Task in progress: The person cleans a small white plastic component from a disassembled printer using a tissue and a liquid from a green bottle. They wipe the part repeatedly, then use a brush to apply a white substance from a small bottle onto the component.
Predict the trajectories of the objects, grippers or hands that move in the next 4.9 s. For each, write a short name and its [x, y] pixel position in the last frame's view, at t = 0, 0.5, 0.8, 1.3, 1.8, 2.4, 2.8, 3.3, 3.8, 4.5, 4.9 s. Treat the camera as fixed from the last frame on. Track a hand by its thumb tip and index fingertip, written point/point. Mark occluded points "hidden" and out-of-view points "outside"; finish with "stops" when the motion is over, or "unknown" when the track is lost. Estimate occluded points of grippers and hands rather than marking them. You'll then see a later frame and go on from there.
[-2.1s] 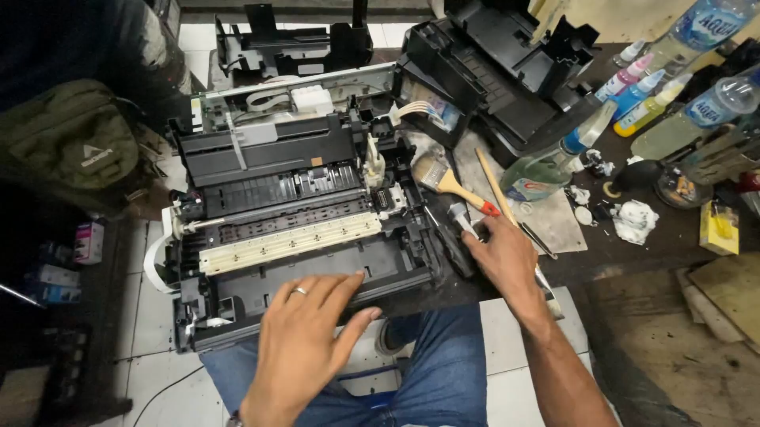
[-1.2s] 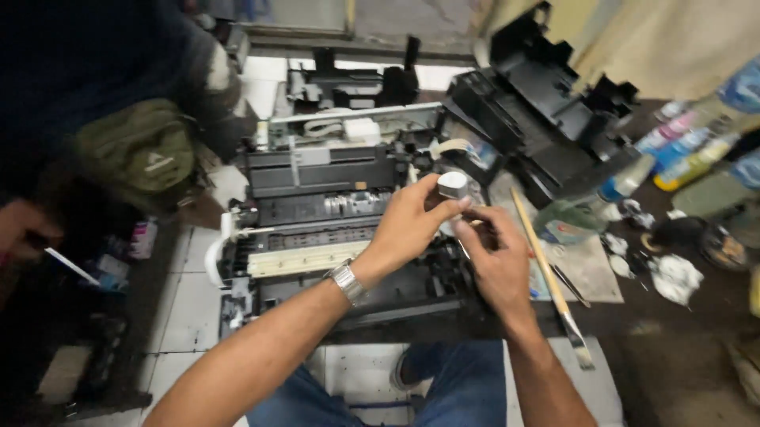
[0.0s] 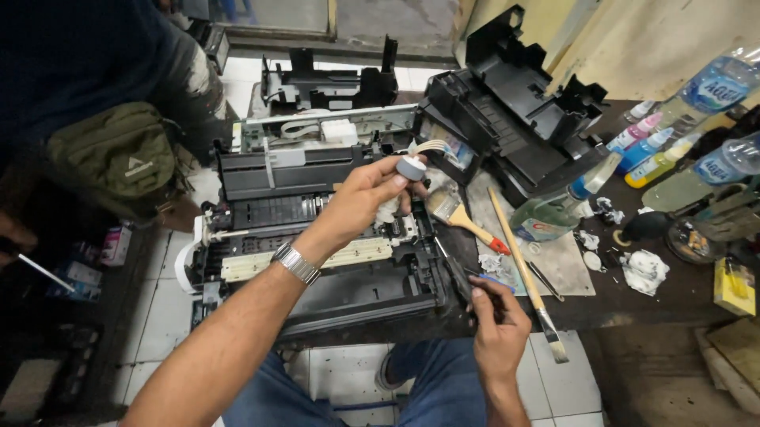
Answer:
small white plastic roller shaft with grey rubber wheel: [408, 173] [420, 185] [433, 213] [430, 204] [419, 186] [425, 195] [426, 195] [422, 199] [430, 209] [451, 224] [451, 241]
crumpled white tissue: [645, 272] [645, 272] [645, 272] [645, 272] [645, 272] [648, 267] [663, 266] [536, 239] [449, 219] [478, 226] [484, 226]
left hand: [406, 179]/[426, 163] [414, 191]/[427, 183] [426, 217]/[435, 209] [425, 209]/[433, 200] [424, 189]/[423, 185] [444, 202]/[421, 184] [431, 190]/[428, 206] [416, 194]/[427, 192] [432, 214]/[440, 208] [447, 234]/[449, 223] [444, 246]/[449, 236]
right hand: [478, 289]/[473, 282] [450, 243]/[460, 223] [432, 222]/[446, 193] [460, 230]/[466, 224] [520, 309]/[523, 324] [645, 272]/[674, 256] [666, 270]/[680, 267] [530, 252]/[560, 243] [429, 239]/[438, 212] [473, 250]/[468, 224] [474, 213]/[471, 209]

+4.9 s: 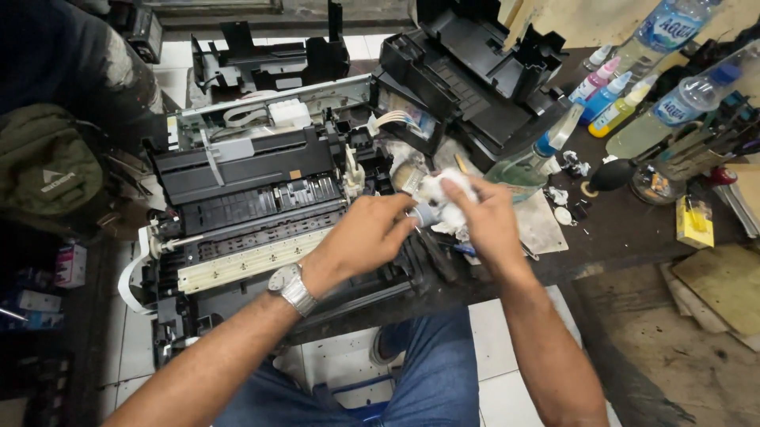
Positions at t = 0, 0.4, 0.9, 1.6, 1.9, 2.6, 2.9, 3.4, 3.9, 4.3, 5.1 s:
small white plastic roller shaft with grey rubber wheel: [419, 216] [404, 188] [405, 195] [459, 205] [452, 192] [448, 187] [451, 189] [451, 189] [457, 197] [453, 194] [450, 200]
crumpled white tissue: [448, 199] [498, 208] [518, 216] [462, 199] [459, 199] [441, 165] [438, 166] [438, 165] [448, 190] [455, 202] [455, 210]
green spray bottle with blue nozzle: [526, 167] [526, 167] [526, 167] [526, 167] [517, 175] [564, 236] [524, 278] [527, 277] [523, 282] [523, 286] [529, 284]
left hand: [412, 223]/[416, 211] [401, 193]/[400, 184] [409, 186]/[409, 202] [472, 212]/[463, 212] [459, 189]/[454, 197] [450, 202]/[449, 181] [448, 204]/[451, 183] [447, 204]/[452, 182] [449, 212]/[462, 175] [446, 206]/[465, 183] [455, 209]/[468, 183]
right hand: [440, 184]/[437, 179] [507, 190]/[500, 185] [518, 212]/[519, 201] [458, 202]/[466, 191] [513, 136]/[570, 120] [547, 173]/[555, 146] [481, 211]/[480, 213] [478, 219]/[478, 225] stops

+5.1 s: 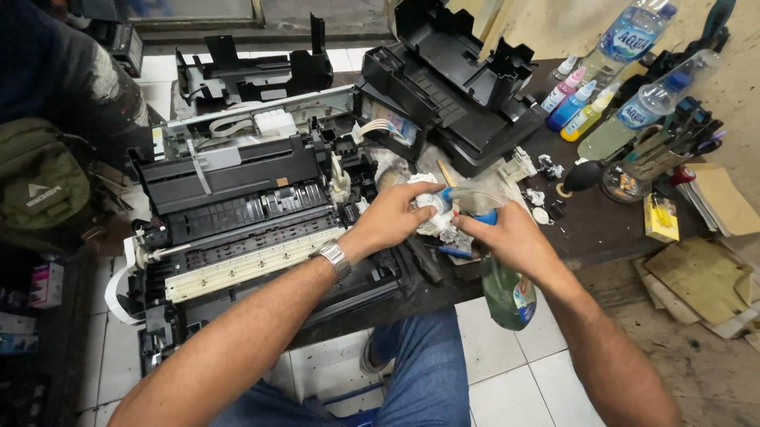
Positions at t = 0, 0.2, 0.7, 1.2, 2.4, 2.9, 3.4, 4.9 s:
crumpled white tissue: [432, 210] [433, 210] [430, 210] [427, 210] [431, 229] [428, 230] [433, 221] [432, 209]
left hand: [434, 211]/[446, 187] [432, 208]/[443, 187] [432, 221]/[437, 192] [434, 205]/[433, 192] [428, 196]/[432, 213] [427, 188]/[427, 209] [433, 189]/[437, 209] [431, 206]/[427, 221]
right hand: [455, 224]/[460, 224] [458, 227]/[463, 224] [457, 232]/[458, 227] [455, 229]/[456, 232] [452, 228]/[460, 242] [442, 225]/[448, 238] [455, 223]/[456, 213] [450, 221]/[452, 215]

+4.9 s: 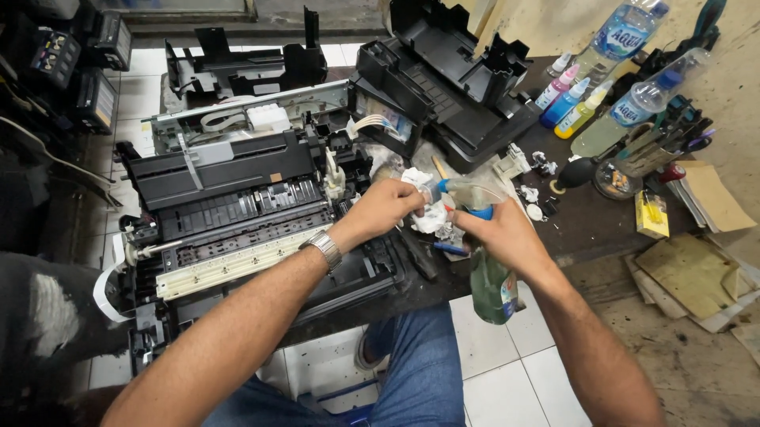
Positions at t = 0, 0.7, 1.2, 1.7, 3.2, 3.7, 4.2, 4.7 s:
crumpled white tissue: [427, 205] [421, 199] [419, 194] [409, 180] [415, 175] [420, 179] [425, 198] [416, 163]
green spray bottle with blue nozzle: [493, 272] [498, 277] [495, 273] [494, 274] [594, 221] stops
left hand: [426, 202]/[422, 217] [425, 203]/[417, 206] [424, 215]/[417, 207] [419, 216]/[410, 201] [431, 205]/[419, 200] [428, 206]/[424, 198] [431, 201]/[430, 206] [419, 190]/[406, 190]
right hand: [445, 217]/[448, 211] [449, 226]/[455, 230] [437, 221]/[447, 227] [440, 223]/[445, 223] [661, 204]/[674, 191] [439, 199]/[456, 176] [444, 181]/[439, 177] [429, 161]/[433, 193]

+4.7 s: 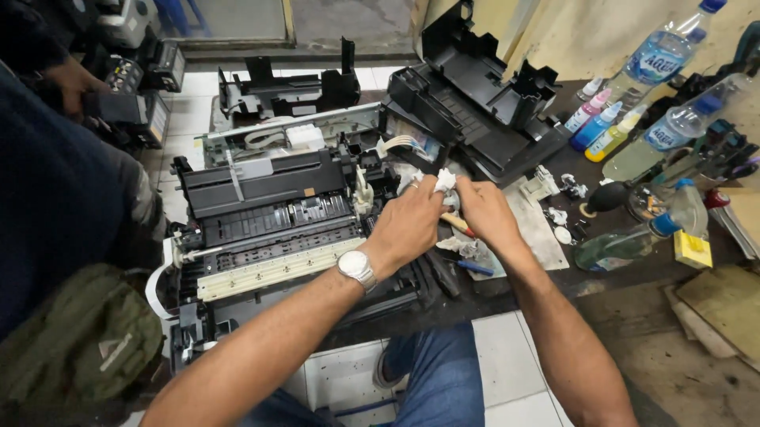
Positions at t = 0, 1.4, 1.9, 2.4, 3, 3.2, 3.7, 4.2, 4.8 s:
small white plastic roller shaft with grey rubber wheel: hidden [472, 200] [453, 187] [455, 189] [458, 195] [460, 191] [462, 196] stops
crumpled white tissue: [444, 181] [459, 217] [443, 173] [442, 169] [448, 176] [442, 172] [449, 176] [454, 180] [465, 187]
left hand: [446, 208]/[434, 207] [464, 216]/[458, 225] [449, 199]/[437, 200] [452, 200]/[441, 191] [457, 205]/[447, 199] [453, 201]/[442, 195] [458, 204]/[448, 198] [464, 208]/[453, 201] [457, 207]/[451, 203]
right hand: [457, 180]/[460, 212] [474, 204]/[477, 197] [458, 163]/[466, 211] [464, 175]/[460, 197] [468, 167]/[462, 184] [484, 164]/[460, 179] [471, 166]/[458, 187] [475, 177]/[464, 191] [470, 179]/[465, 209]

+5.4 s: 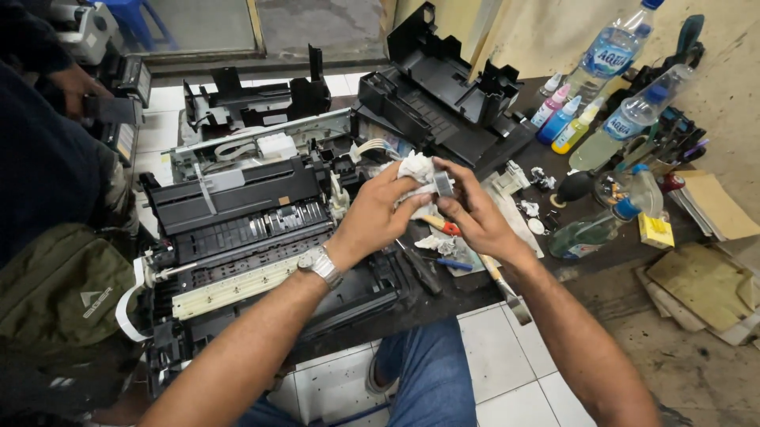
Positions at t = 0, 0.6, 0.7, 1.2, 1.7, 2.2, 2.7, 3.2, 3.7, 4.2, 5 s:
small white plastic roller shaft with grey rubber wheel: [437, 185] [431, 195] [434, 188] [435, 203] [428, 193] [433, 199] [428, 182] [424, 212] hidden hidden hidden
crumpled white tissue: [417, 172] [420, 179] [415, 184] [427, 210] [422, 217] [426, 219] [478, 196] [443, 183] [435, 194] [446, 191] [436, 187]
left hand: [430, 196]/[425, 191] [432, 202]/[420, 206] [429, 197]/[421, 212] [436, 207]/[429, 215] [418, 196]/[416, 219] [426, 200]/[426, 224] [423, 192]/[420, 211] [422, 201]/[414, 215] [419, 210]/[409, 211] [424, 214]/[415, 212] [415, 208]/[411, 209]
right hand: [441, 193]/[434, 156] [435, 166]/[434, 189] [451, 155]/[428, 188] [436, 181]/[432, 194] [443, 193]/[430, 198] [470, 205]/[462, 196] [477, 211]/[501, 195] [449, 207]/[443, 174] [439, 216]/[428, 186] [447, 203]/[439, 191] [439, 213]/[433, 188]

